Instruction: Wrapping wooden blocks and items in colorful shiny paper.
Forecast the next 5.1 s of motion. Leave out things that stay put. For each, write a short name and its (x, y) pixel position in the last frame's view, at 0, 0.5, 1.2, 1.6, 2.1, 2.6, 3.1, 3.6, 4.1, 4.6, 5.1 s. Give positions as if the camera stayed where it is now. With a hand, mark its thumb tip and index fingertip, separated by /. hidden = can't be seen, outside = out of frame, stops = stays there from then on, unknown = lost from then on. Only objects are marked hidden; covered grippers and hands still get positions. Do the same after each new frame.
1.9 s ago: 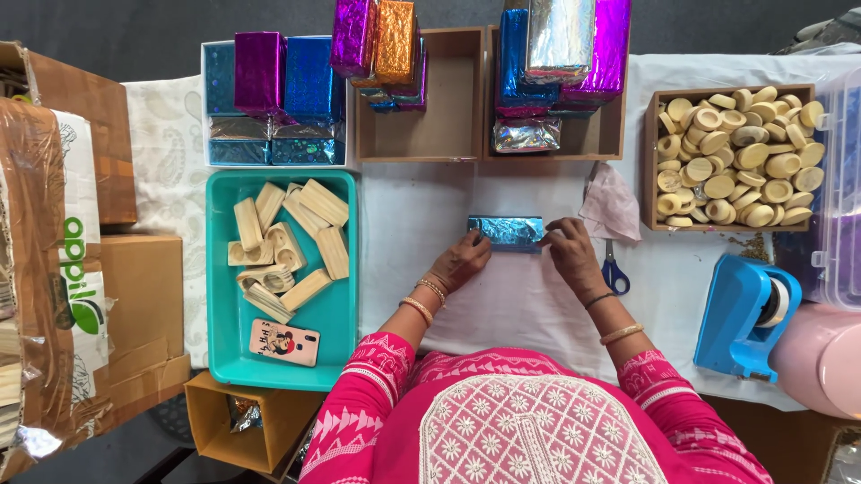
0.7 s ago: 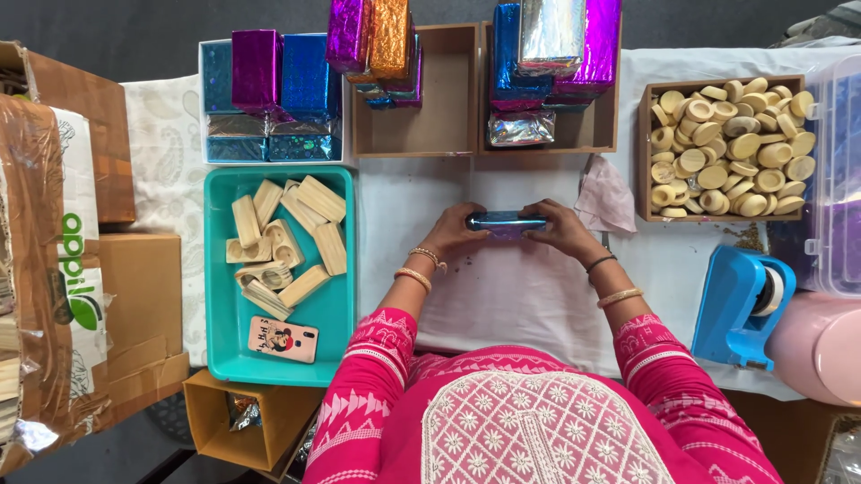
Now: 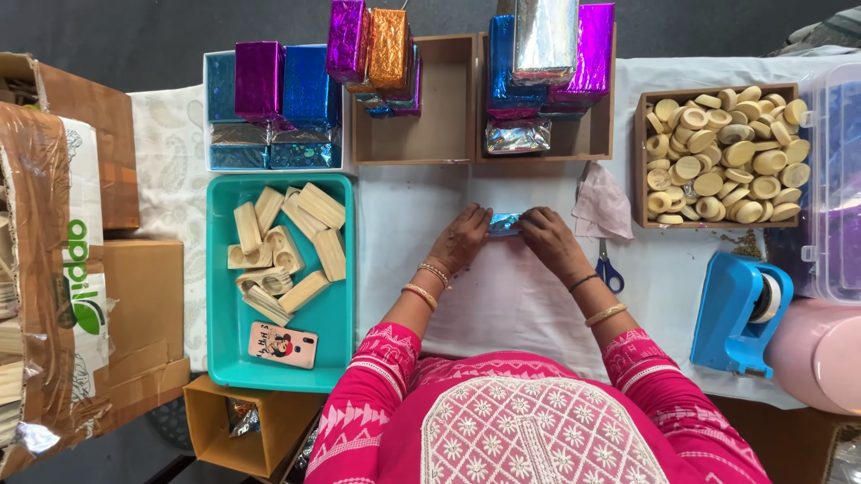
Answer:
left hand: (484, 234)/(490, 209) (483, 240)/(491, 207) (485, 227)/(488, 209) (490, 225)/(488, 211) (489, 222)/(483, 207) (479, 227)/(480, 210) (480, 228)/(478, 222) (490, 235)/(493, 229) (489, 236)/(492, 233) (488, 230)/(497, 222) (489, 227)/(499, 220)
right hand: (523, 239)/(518, 226) (518, 229)/(513, 218) (507, 223)/(504, 208) (510, 214)/(508, 211) (513, 230)/(507, 226) (517, 238)/(504, 221) (518, 240)/(506, 227) (528, 247)/(516, 231) (582, 266)/(573, 255) (759, 350)/(765, 345) (760, 346)/(760, 350)

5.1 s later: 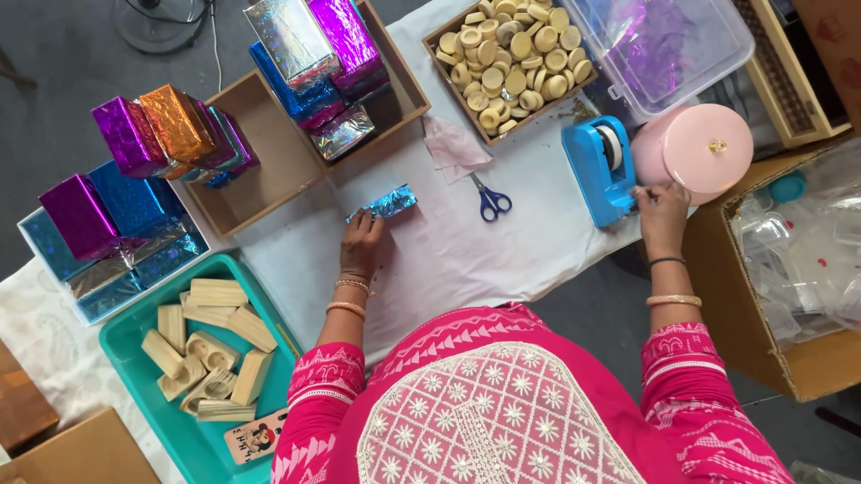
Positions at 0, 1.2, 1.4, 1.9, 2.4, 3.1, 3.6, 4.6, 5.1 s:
left hand: (373, 227)/(377, 216) (376, 225)/(378, 218) (376, 226)/(377, 221) (376, 228)/(376, 222) (379, 228)/(379, 223) (378, 226)/(379, 221) (378, 225)/(378, 222) (381, 223)/(372, 218) (383, 207)/(369, 185)
right hand: (635, 189)/(639, 192) (647, 206)/(659, 203) (647, 209)/(660, 207) (626, 229)/(630, 230) (413, 217)/(418, 216) (393, 212)/(401, 200) (391, 212)/(395, 194) (399, 211)/(390, 186) (385, 207)/(372, 184)

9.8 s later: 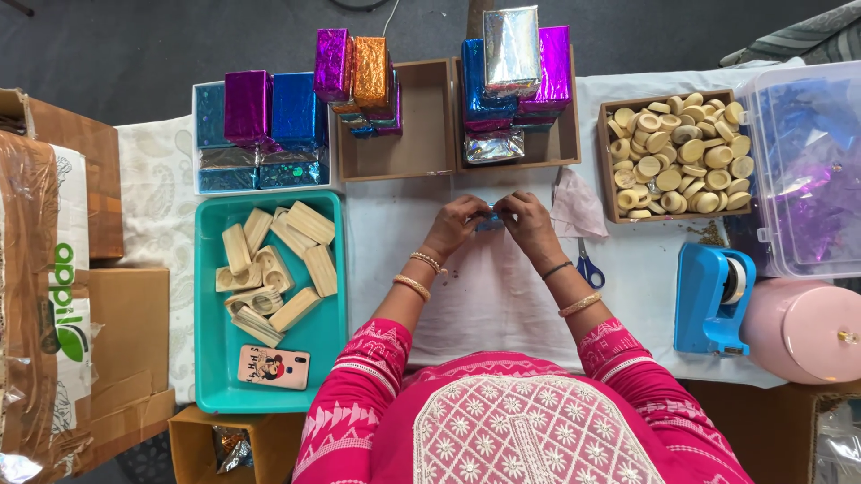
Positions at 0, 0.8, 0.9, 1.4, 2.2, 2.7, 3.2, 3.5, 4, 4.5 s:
left hand: (484, 218)/(488, 208) (492, 207)/(487, 201) (492, 210)/(488, 206) (491, 220)/(495, 211) (490, 222)/(505, 197) (490, 222)/(502, 204) stops
right hand: (504, 212)/(499, 206) (504, 213)/(499, 202) (503, 214)/(498, 204) (505, 212)/(499, 198) (516, 212)/(512, 186) (561, 214)/(571, 196) (754, 347)/(765, 348) (743, 342)/(746, 340) (751, 344)/(754, 345) (752, 357)/(760, 359)

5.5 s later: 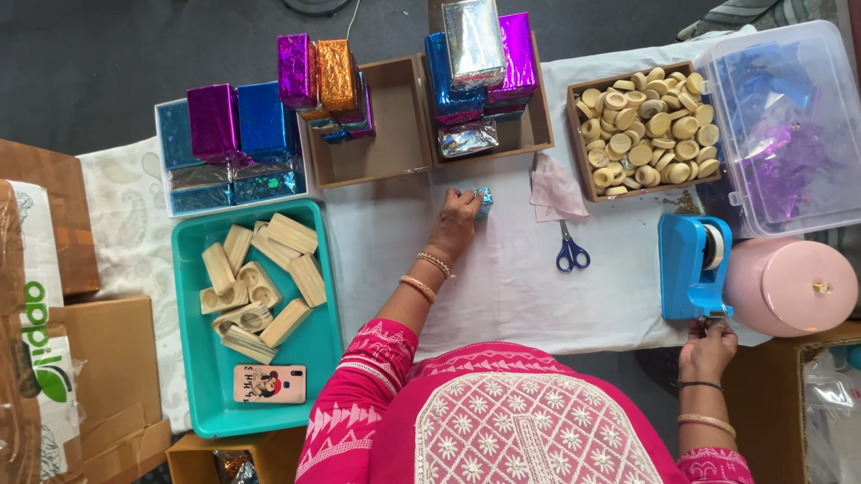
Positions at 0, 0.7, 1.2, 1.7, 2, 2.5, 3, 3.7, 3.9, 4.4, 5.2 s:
left hand: (466, 212)/(482, 197) (470, 210)/(484, 197) (468, 207)/(480, 197) (466, 207)/(477, 198) (465, 207)/(476, 185) (464, 205)/(472, 177) (464, 205)/(470, 175) (462, 203)/(470, 182) (465, 206)/(472, 178) (469, 203)/(470, 194) (468, 201)/(471, 190)
right hand: (720, 316)/(720, 316) (582, 283)/(586, 276) (487, 199)/(490, 193) (483, 196)/(487, 192) (484, 197)/(480, 194) (476, 197)/(471, 187) (480, 193)/(483, 188) (473, 198)/(468, 186) (472, 198)/(475, 177) (488, 187)/(493, 177) (485, 196)/(484, 185)

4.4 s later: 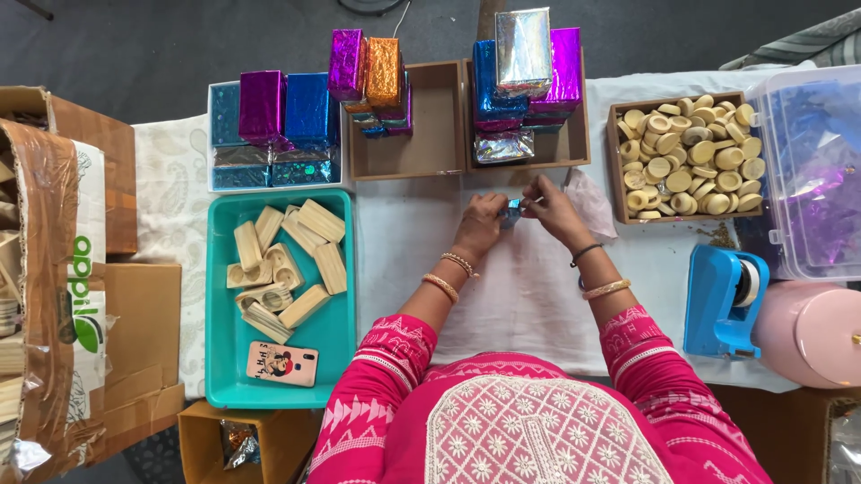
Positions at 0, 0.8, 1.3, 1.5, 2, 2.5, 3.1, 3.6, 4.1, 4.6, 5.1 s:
right hand: (522, 202)/(529, 193) (520, 211)/(520, 200) (524, 212)/(523, 203) (529, 211)/(529, 200) (517, 218)/(515, 200) (517, 213)/(516, 202) (515, 216)/(510, 198) (514, 213)/(511, 197) (513, 212)/(518, 188) (537, 213)/(541, 199) (640, 277)/(642, 263)

